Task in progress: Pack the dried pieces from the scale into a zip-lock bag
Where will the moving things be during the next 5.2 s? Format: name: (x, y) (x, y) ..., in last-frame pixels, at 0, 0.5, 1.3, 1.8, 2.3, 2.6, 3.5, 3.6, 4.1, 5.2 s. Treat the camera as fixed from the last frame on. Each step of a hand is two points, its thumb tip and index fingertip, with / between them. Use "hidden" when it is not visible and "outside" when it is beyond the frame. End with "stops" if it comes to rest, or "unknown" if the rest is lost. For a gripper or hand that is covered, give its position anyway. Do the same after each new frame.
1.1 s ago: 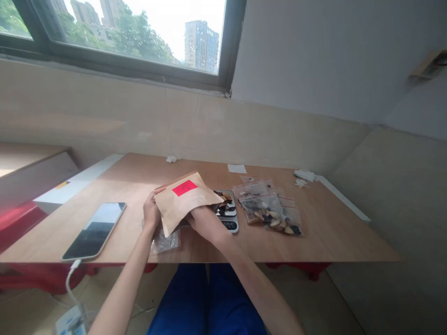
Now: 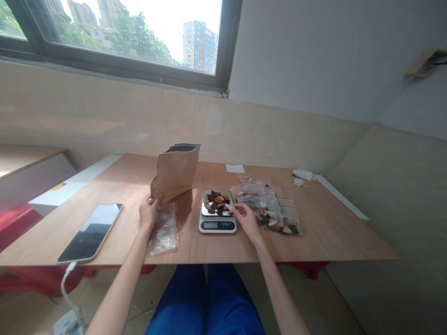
brown paper pouch: (176, 173) (175, 172) (175, 173) (175, 171) (170, 170) (169, 171) stops
clear zip-lock bag: (163, 231) (163, 231) (163, 231) (163, 231) (163, 231) (163, 231) (168, 239) (170, 242) (169, 246) (172, 242)
left hand: (163, 195)/(160, 196) (163, 195)/(160, 196) (163, 195)/(160, 197) (163, 193)/(161, 195) (162, 193)/(160, 194) (161, 195)/(159, 196) (147, 202)/(143, 205) (145, 207)/(143, 210) (149, 207)/(145, 209) (190, 237)/(186, 230)
right hand: (231, 207)/(232, 208) (231, 208)/(224, 205) (234, 208)/(230, 199) (244, 203)/(242, 200) (217, 210)/(214, 209) (209, 209)/(207, 212) (199, 236)/(191, 235) (189, 241)/(184, 240) (185, 243)/(187, 234) (200, 237)/(192, 236)

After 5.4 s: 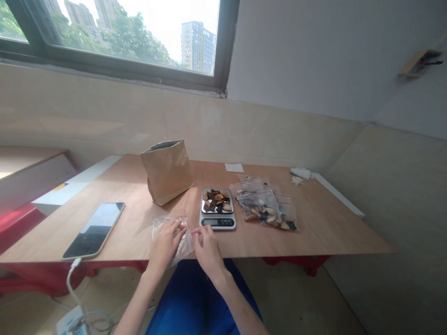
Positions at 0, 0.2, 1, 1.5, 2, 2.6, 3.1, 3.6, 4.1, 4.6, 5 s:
clear zip-lock bag: (175, 239) (180, 238) (191, 207) (194, 203) (194, 204) (194, 204) (193, 206) stops
bunch of dried pieces: (217, 201) (217, 201) (217, 201) (217, 201) (214, 197) (215, 197) (203, 190) (208, 198) (209, 198) (209, 196) (206, 180)
left hand: (186, 229)/(185, 230) (186, 224)/(186, 226) (173, 200)/(171, 204) (177, 195)/(175, 197) unknown
right hand: (199, 234)/(191, 234) (198, 227)/(195, 223) (228, 203)/(226, 200) (221, 207)/(228, 201) (222, 204)/(227, 204) (229, 200)/(230, 200) (201, 193)/(202, 190) (212, 193)/(210, 188) (201, 204)/(203, 198) (203, 195)/(206, 197) (207, 171)/(204, 179)

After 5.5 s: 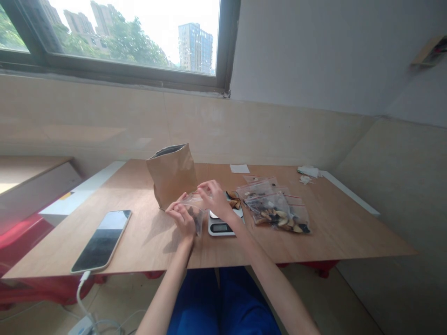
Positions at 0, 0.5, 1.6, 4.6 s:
bunch of dried pieces: (200, 207) (197, 218) (198, 220) (196, 222)
right hand: (201, 189)/(200, 190) (225, 209)/(227, 201) (222, 193)/(221, 192) (211, 196)/(207, 189)

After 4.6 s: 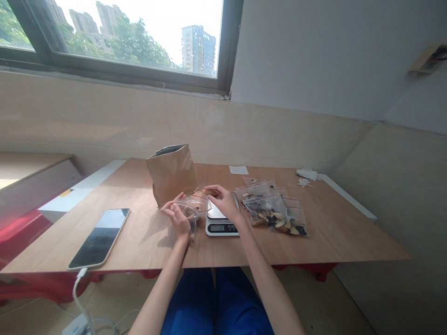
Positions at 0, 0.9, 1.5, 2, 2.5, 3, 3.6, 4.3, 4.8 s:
clear zip-lock bag: (194, 212) (199, 226) (226, 247) (227, 256) (227, 255) (231, 247) (235, 248) (231, 250) (229, 250)
bunch of dried pieces: (193, 221) (200, 229) (227, 252) (229, 264) (230, 262) (236, 252) (236, 251) (233, 256) (228, 255)
left hand: (175, 203)/(173, 204) (187, 226)/(188, 221) (207, 236)/(209, 235) (203, 233)/(204, 234) (198, 235)/(201, 237) (210, 237)/(213, 234) (210, 235)/(213, 232) (205, 237)/(205, 238) (200, 235)/(200, 238)
right hand: (209, 196)/(205, 189) (203, 231)/(204, 214) (241, 228)/(235, 227) (249, 234)/(239, 232) (256, 230)/(248, 230) (259, 230)/(249, 227) (264, 233)/(251, 224) (264, 230)/(254, 231) (262, 231)/(252, 233)

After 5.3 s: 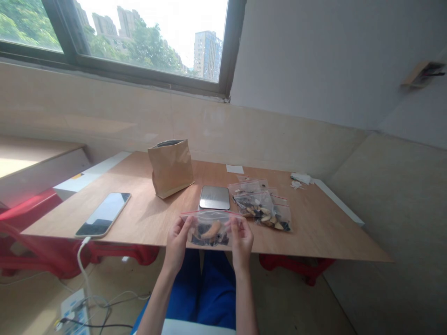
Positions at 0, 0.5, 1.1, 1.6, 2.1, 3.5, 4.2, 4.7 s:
left hand: (193, 216)/(195, 217) (191, 219)/(192, 220) (197, 219)/(201, 219) (200, 221)/(201, 219) (199, 220)/(199, 220) (201, 222)/(200, 222) (202, 225)/(204, 222) (203, 224)/(204, 224)
right hand: (234, 217)/(228, 219) (235, 219)/(231, 220) (229, 219)/(227, 218) (230, 219)/(226, 219) (229, 220)/(226, 220) (230, 221)/(225, 222) (224, 223)/(222, 225) (224, 222)/(222, 225)

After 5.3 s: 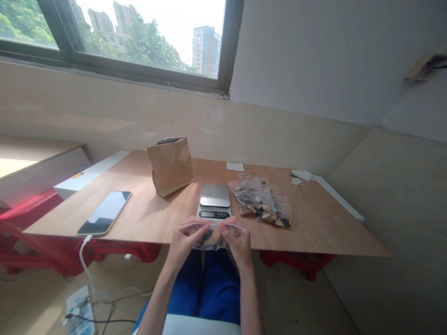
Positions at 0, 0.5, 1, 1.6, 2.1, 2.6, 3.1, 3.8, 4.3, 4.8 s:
brown paper pouch: (171, 167) (171, 167) (171, 167) (171, 167) (171, 167) (171, 167) (171, 167) (188, 168) stops
clear zip-lock bag: (212, 234) (212, 235) (213, 235) (213, 235) (210, 236) (248, 218) (253, 215) stops
bunch of dried pieces: (212, 237) (212, 238) (213, 240) (213, 239) (210, 240) (248, 223) stops
left hand: (209, 226)/(211, 226) (212, 228)/(212, 227) (214, 227)/(212, 229) (210, 224)/(211, 225) (189, 214)/(204, 223) (174, 210)/(181, 209) (164, 188)/(143, 182) (180, 188)/(179, 180) (178, 190)/(161, 180) (181, 192)/(161, 185)
right hand: (220, 224)/(219, 228) (219, 225)/(216, 228) (217, 225)/(215, 228) (222, 222)/(217, 228) (237, 217)/(226, 226) (273, 202)/(259, 210) (262, 210)/(262, 203) (261, 211)/(260, 204) (262, 214)/(262, 201) (261, 215)/(259, 203)

